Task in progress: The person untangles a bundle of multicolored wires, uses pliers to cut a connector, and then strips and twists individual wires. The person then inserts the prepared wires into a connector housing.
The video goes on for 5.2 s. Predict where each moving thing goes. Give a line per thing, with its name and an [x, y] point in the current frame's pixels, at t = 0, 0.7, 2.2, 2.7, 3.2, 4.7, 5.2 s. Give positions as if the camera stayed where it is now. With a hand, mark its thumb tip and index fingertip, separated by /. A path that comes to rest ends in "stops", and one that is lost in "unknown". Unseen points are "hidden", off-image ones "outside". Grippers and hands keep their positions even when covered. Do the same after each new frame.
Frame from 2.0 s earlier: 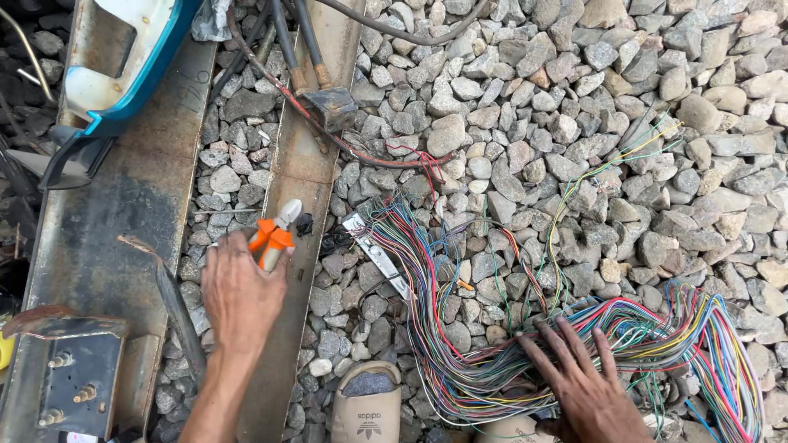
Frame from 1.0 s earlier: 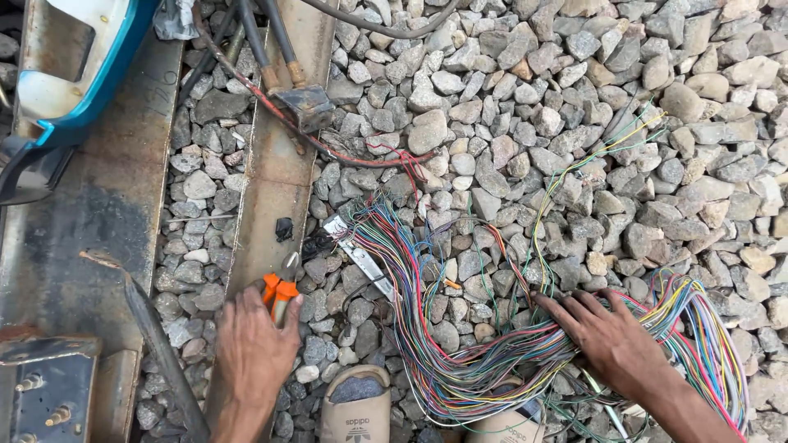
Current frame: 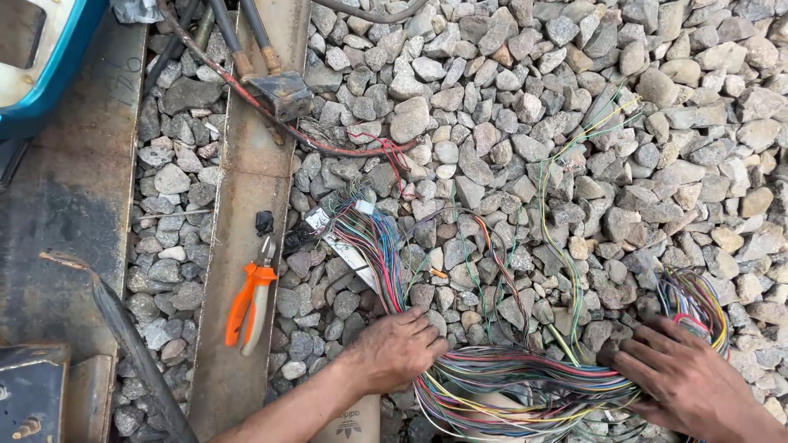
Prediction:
multicolored wire harness with white connector: [529, 379] [660, 265] [606, 283] [686, 214] [743, 213] [646, 341] [590, 308]
left hand: [429, 355]/[432, 344] [583, 224]/[600, 214] [541, 272]/[581, 219] [667, 309]/[560, 275] [714, 269]/[612, 245] [606, 396]/[563, 338] [498, 362]/[475, 283]
right hand: [632, 405]/[617, 348] [583, 305]/[585, 271] [577, 364]/[552, 281] [656, 264]/[668, 191] unknown

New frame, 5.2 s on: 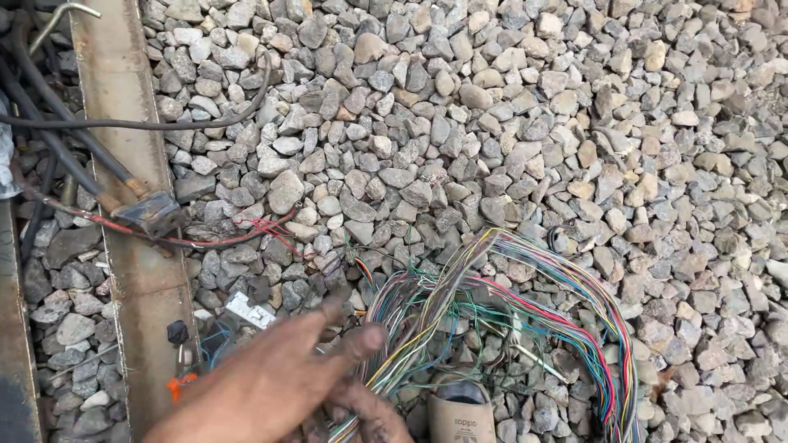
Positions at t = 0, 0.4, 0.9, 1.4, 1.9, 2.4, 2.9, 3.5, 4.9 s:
multicolored wire harness with white connector: [437, 302] [450, 302] [443, 307] [411, 247] [392, 244] [383, 261] [383, 275] [367, 255] [349, 242]
left hand: [362, 380]/[352, 321] [397, 429]/[396, 398] [398, 426]/[422, 334] [394, 344]/[386, 324] [321, 295]/[302, 299] [322, 318]/[303, 329] [304, 321]/[299, 321] [295, 291]/[274, 264] [405, 271]/[395, 230]

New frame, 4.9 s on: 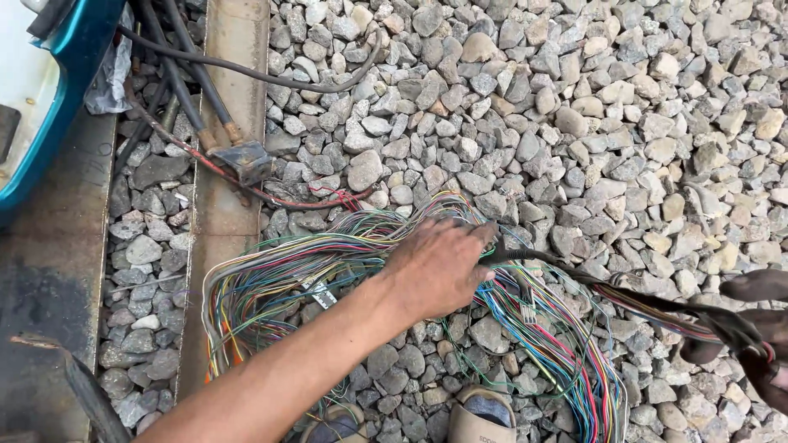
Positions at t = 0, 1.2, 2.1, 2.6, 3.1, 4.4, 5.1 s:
multicolored wire harness with white connector: [419, 228] [428, 242] [416, 241] [421, 236] [420, 236] [412, 231] [402, 237]
left hand: [490, 274]/[488, 230] [429, 306]/[438, 281] [488, 311]/[468, 305] [481, 300]/[475, 277] [479, 298]/[474, 274] [429, 325]/[441, 277] [410, 322]/[411, 273]
right hand: [734, 336]/[716, 305] [559, 334]/[545, 338] [514, 319]/[526, 268] [522, 305]/[524, 278] [530, 319]/[520, 350] [512, 331]/[532, 290] [597, 343]/[589, 315]

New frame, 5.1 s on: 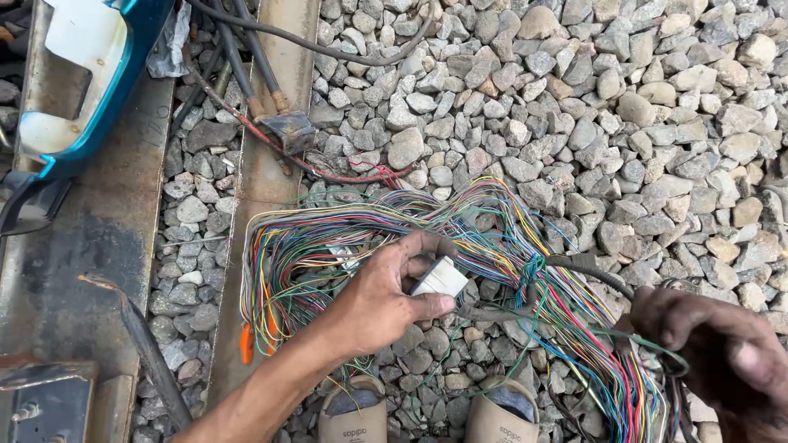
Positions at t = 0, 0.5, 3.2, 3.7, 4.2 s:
multicolored wire harness with white connector: [449, 221] [419, 207] [434, 202] stops
left hand: [452, 309]/[456, 259] [471, 314]/[473, 266] unknown
right hand: [660, 354]/[653, 323] [485, 315]/[492, 276] [473, 284]/[475, 266] [465, 284]/[470, 267] [457, 291]/[461, 275]

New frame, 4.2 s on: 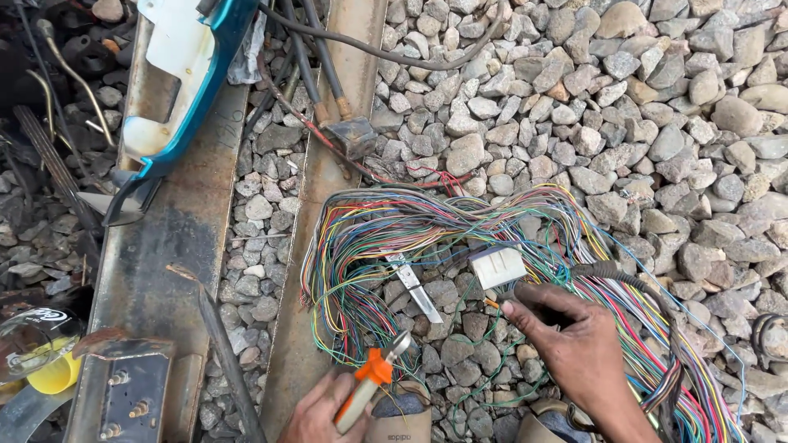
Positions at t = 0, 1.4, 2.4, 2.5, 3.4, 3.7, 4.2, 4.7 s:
orange-handled cutting pliers: hidden [441, 339] [477, 350] [485, 349] [469, 335] [479, 334] stops
multicolored wire harness with white connector: [486, 219] [501, 226] [499, 228] [499, 228] [499, 228] [499, 228] [495, 231] [487, 236]
right hand: [509, 316]/[517, 299] [502, 334]/[513, 317] [464, 378]/[476, 338] [447, 357]/[453, 338] [452, 360]/[459, 341] [517, 336]/[546, 298] [540, 301]/[548, 280] [577, 273]/[570, 271]

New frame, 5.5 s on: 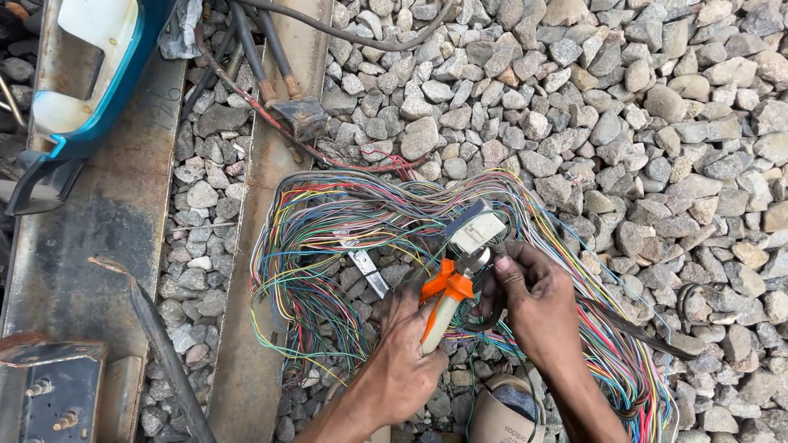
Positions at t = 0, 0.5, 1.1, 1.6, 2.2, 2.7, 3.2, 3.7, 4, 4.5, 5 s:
orange-handled cutting pliers: [446, 288] [446, 290] [444, 287] [450, 283] [450, 288] [443, 287] [451, 289] [446, 288] [444, 295] [438, 293] [426, 289]
left hand: [436, 355]/[451, 292] [439, 358]/[457, 301] [438, 319]/[425, 276] [446, 309]/[435, 283] [458, 309]/[438, 299] [443, 310]/[424, 297] [454, 320]/[441, 289] [427, 338]/[447, 290] [428, 338]/[439, 291] [433, 316]/[421, 281] [429, 315]/[415, 298]
right hand: [498, 258]/[486, 258] [496, 262]/[481, 268] [492, 278]/[482, 277] [463, 360]/[495, 309] [422, 331]/[430, 286] [432, 342]/[444, 303] [507, 268]/[499, 280] [502, 273]/[493, 287] [490, 281]/[484, 295] [484, 282]/[486, 284] [454, 374]/[508, 339]

